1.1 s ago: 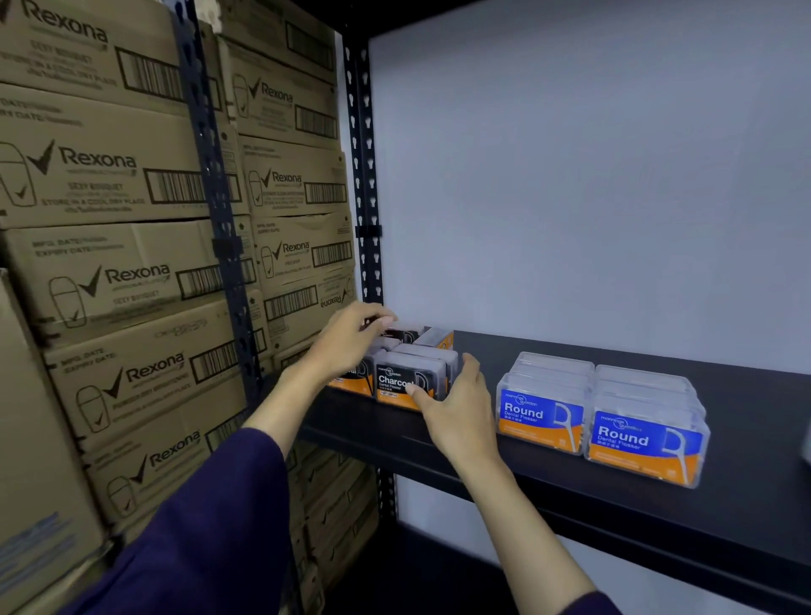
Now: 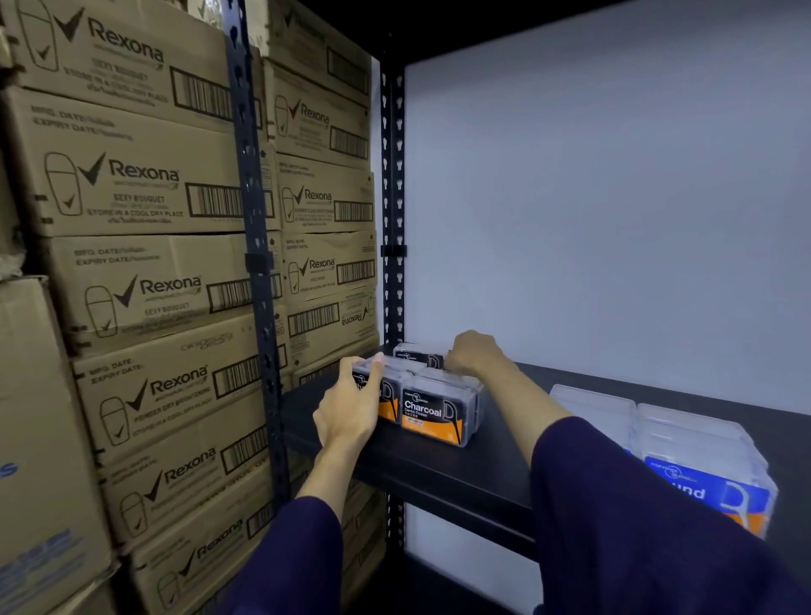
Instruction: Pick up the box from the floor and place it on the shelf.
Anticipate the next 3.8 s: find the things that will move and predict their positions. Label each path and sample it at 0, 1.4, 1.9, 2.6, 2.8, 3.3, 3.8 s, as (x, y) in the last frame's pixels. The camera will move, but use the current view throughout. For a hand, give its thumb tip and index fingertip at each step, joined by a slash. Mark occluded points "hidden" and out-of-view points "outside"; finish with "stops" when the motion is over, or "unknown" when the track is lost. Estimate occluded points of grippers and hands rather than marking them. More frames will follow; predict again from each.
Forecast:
left hand: (377, 353)/(367, 364) (376, 355)/(359, 368) (388, 361)/(362, 356) (396, 410)/(387, 361) (394, 409)/(393, 368) (400, 414)/(397, 369) (398, 380)/(377, 351)
right hand: (451, 359)/(460, 368) (423, 343)/(430, 350) (414, 402)/(507, 366) (412, 407)/(487, 373) (415, 408)/(498, 370) (421, 406)/(503, 373) (417, 410)/(491, 379)

